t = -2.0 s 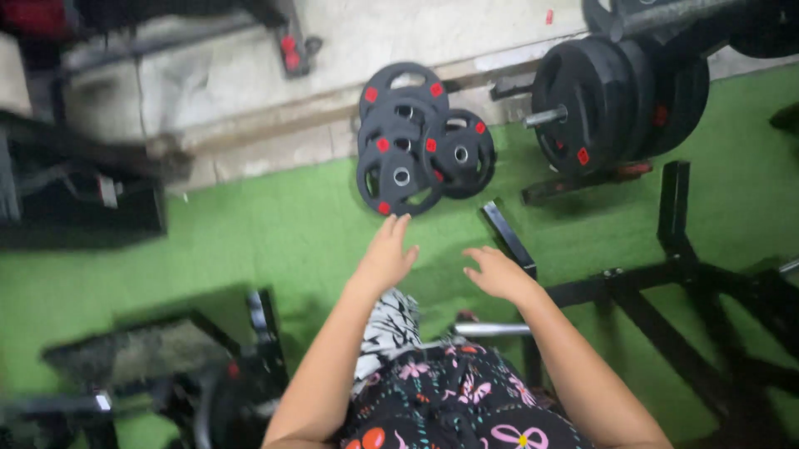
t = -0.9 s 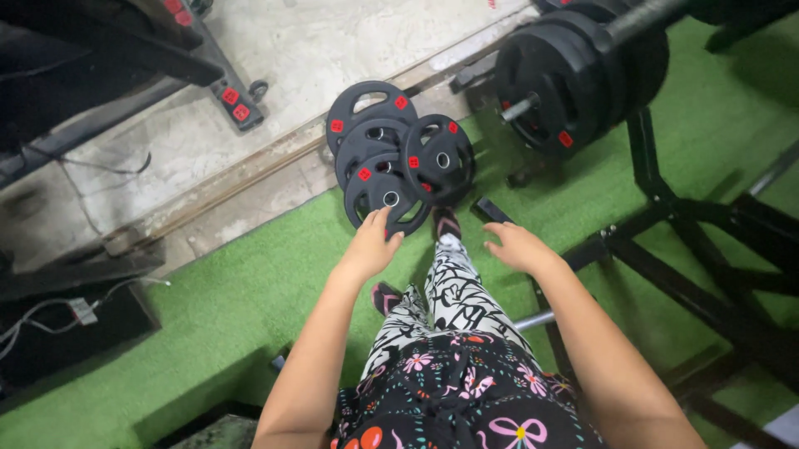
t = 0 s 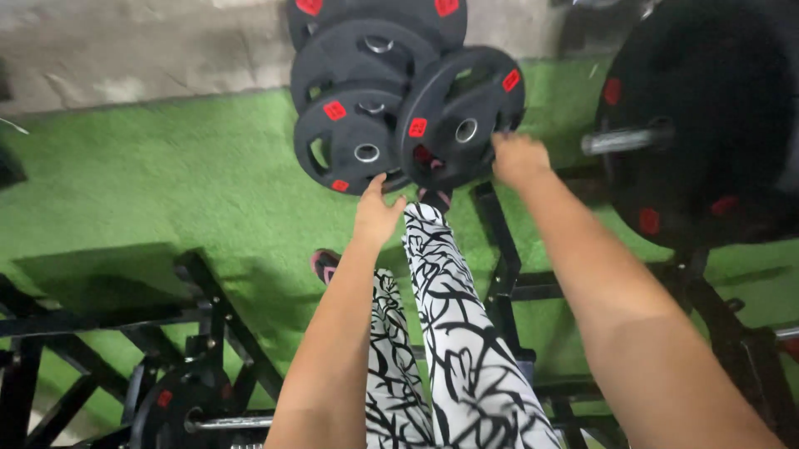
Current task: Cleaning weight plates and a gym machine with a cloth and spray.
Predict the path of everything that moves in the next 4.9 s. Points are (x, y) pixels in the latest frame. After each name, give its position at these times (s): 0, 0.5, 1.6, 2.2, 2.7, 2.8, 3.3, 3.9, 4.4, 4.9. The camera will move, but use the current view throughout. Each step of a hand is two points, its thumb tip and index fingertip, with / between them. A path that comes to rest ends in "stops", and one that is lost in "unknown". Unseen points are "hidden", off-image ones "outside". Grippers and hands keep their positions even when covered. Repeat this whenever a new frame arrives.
black 15 kg weight plate: (462, 121) (468, 129) (499, 170) (434, 250) (392, 348) (398, 369) (560, 386) outside outside outside
left hand: (404, 199)/(383, 175) (417, 172)/(393, 146) (446, 184)/(441, 166) (366, 272)/(377, 248) (296, 398)/(323, 378) (308, 435)/(343, 411) outside outside outside outside
right hand: (499, 163)/(500, 141) (477, 64)/(474, 44) (549, 150)/(543, 132) (492, 295)/(500, 274) outside outside outside outside outside outside

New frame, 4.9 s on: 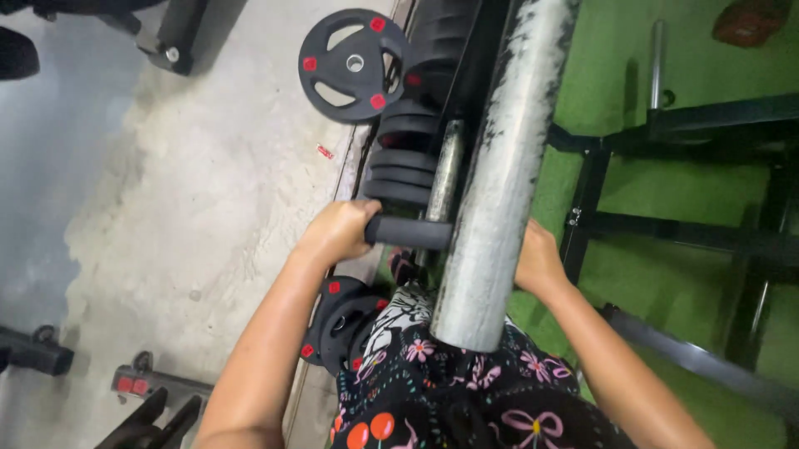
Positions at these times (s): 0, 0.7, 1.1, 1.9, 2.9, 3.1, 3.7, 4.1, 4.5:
black 15 kg weight plate: (433, 234) (441, 194) (428, 186) (428, 167) (441, 152) stops
left hand: (367, 233)/(371, 215) (378, 208)/(384, 185) (375, 188)/(365, 167) (377, 177)/(366, 158) (433, 173)/(406, 128) (527, 227)/(530, 178) (785, 439)/outside outside outside
right hand: (491, 241)/(497, 218) (496, 233)/(506, 210) (492, 230)/(505, 209) (488, 186)/(502, 165) (548, 221)/(573, 176) (594, 268)/(625, 228) outside outside outside

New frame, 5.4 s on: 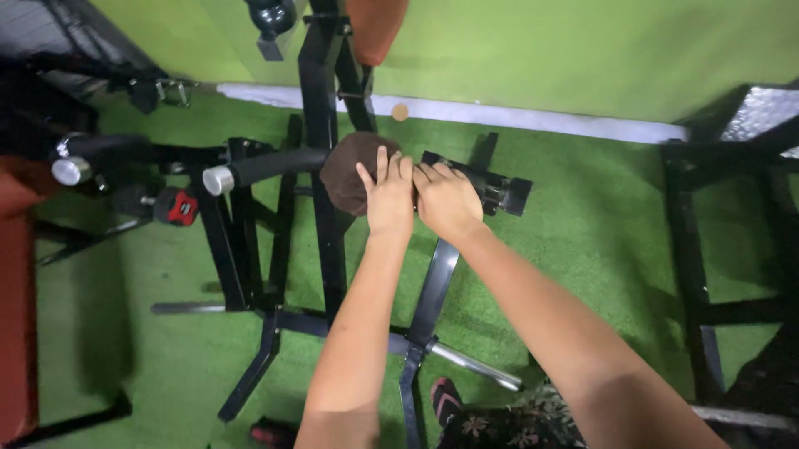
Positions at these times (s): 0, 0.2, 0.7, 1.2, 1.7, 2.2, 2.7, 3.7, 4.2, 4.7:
brown cloth: (360, 172) (366, 175) (451, 242) (521, 324) (508, 386) (520, 353) (560, 266) (521, 285) (482, 306) (428, 234)
left hand: (406, 181)/(405, 162) (407, 185)/(407, 164) (477, 256)/(470, 239) (573, 342)/(546, 347) outside (625, 406)/(592, 358) (573, 325)/(565, 279) (579, 376)/(545, 380) (515, 426)/(477, 404) (457, 289)/(463, 221)
right hand: (422, 197)/(415, 172) (425, 197)/(418, 181) (499, 253)/(501, 240) (553, 293)/(530, 283) (631, 304)/(602, 300) (555, 345)/(512, 310) (633, 235)/(558, 234) (581, 209)/(557, 218) (521, 233)/(507, 227) (441, 135)/(420, 137)

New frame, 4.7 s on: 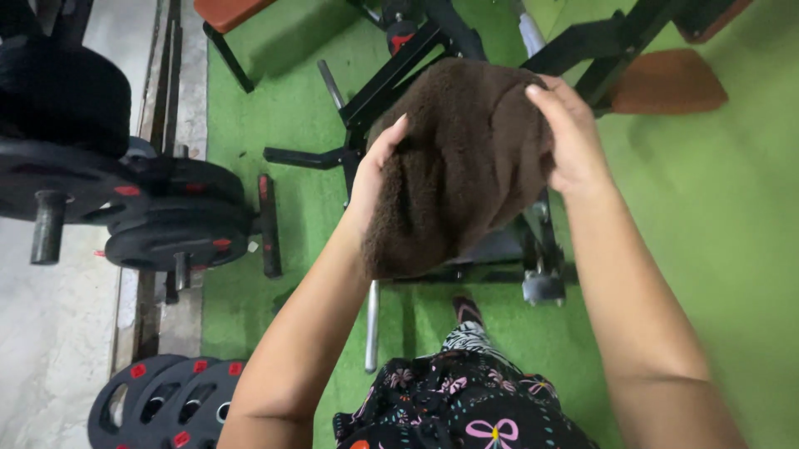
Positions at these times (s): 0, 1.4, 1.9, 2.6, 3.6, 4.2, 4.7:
brown cloth: (456, 162) outside (278, 295) outside outside (98, 229) (105, 211)
black spray bottle: hidden outside (318, 258) outside (68, 437) (114, 266) (22, 251)
left hand: (404, 117)/(462, 117) (574, 24)/outside (294, 287)/(280, 251) outside (89, 419)/outside (100, 239)/(101, 242) (24, 242)/outside
right hand: (534, 93)/(524, 81) (542, 35)/outside (322, 300)/(295, 235) outside/(130, 432) (76, 387)/(39, 348) (104, 230)/(94, 232) (98, 184)/(103, 182)

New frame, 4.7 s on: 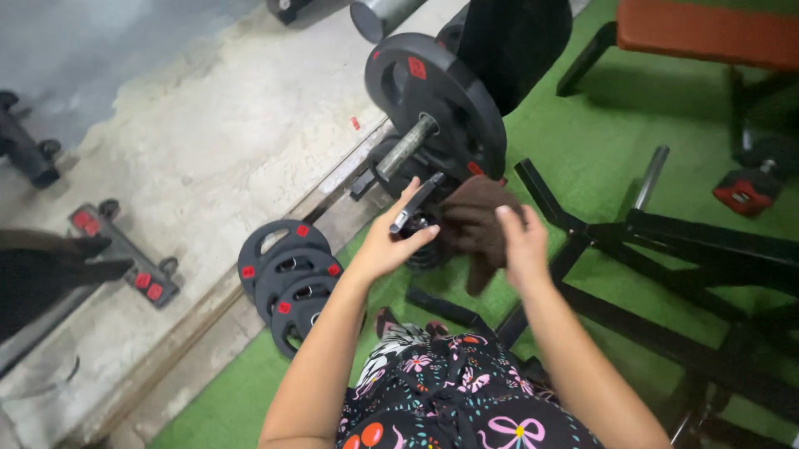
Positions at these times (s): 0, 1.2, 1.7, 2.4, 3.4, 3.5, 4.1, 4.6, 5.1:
brown cloth: (478, 227) (522, 143) (568, 60) (436, 52) (430, 63) (439, 62) (421, 60) (476, 98) (428, 56)
black spray bottle: (421, 231) (404, 197) (461, 169) (459, 180) (412, 178) (416, 175) (423, 176) stops
left hand: (434, 232)/(419, 182) (426, 175)/(425, 140) (481, 129)/(461, 107) (472, 147)/(448, 130) (424, 167)/(412, 135) (425, 166)/(406, 133) (428, 164)/(403, 135) (432, 163)/(418, 132) (429, 165)/(406, 134)
right hand: (503, 209)/(500, 201) (527, 127)/(539, 110) (573, 54)/(613, 31) (443, 75)/(427, 46) (430, 72)/(420, 48) (455, 86)/(438, 48) (413, 72)/(410, 64) (498, 124)/(480, 88) (440, 79)/(419, 48)

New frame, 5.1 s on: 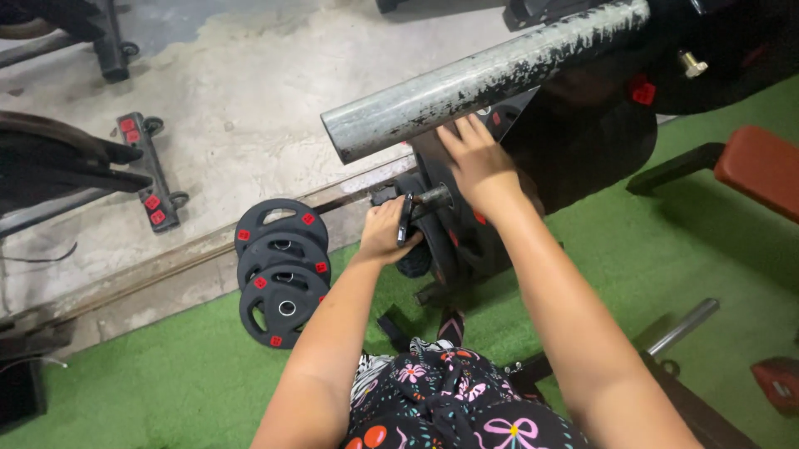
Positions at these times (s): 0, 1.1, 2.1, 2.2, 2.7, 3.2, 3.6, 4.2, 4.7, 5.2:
brown cloth: (449, 140) (475, 197) (470, 181) (454, 136) (460, 172) (448, 136) (470, 196) (450, 136) (472, 179) (473, 194)
right hand: (453, 167)/(442, 129) (488, 236)/(479, 196) (474, 210)/(468, 162) (449, 158)/(450, 120) (477, 209)/(466, 161) (452, 153)/(447, 119) (483, 236)/(477, 188) (446, 149)/(449, 132) (475, 214)/(482, 162) (486, 228)/(480, 182)

